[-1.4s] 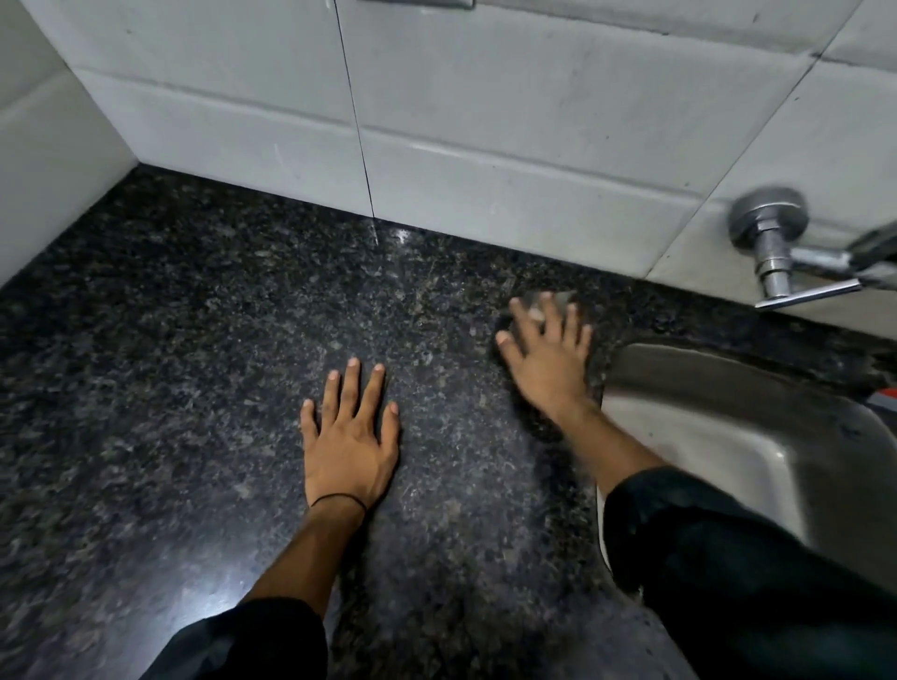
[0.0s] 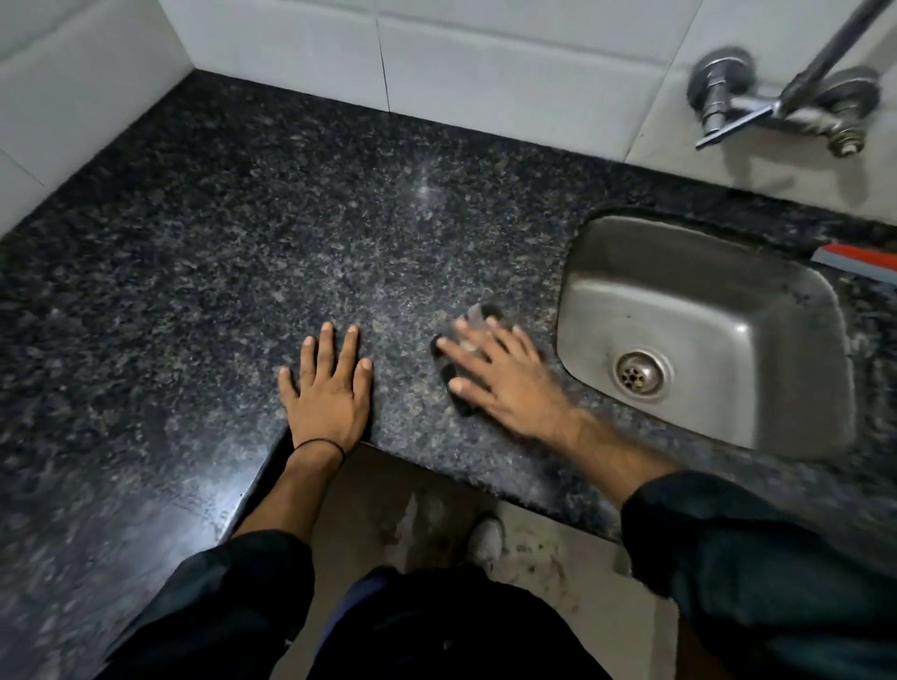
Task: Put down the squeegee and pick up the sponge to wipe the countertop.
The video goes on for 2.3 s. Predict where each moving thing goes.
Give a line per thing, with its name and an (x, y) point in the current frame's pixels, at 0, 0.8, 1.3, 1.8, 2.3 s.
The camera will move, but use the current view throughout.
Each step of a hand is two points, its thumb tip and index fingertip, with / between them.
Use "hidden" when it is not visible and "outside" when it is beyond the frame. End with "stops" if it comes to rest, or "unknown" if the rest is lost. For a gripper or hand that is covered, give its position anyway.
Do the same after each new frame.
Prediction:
dark grey sponge: (471, 353) (598, 488) (562, 460) (744, 520) outside
left hand: (365, 363)/(351, 330) (491, 433)/(494, 388) (492, 432)/(495, 388) (560, 449)/(565, 427) (791, 430)/(784, 420)
right hand: (454, 383)/(446, 339) (568, 524)/(581, 463) (510, 483)/(536, 430) (706, 529)/(729, 486) outside

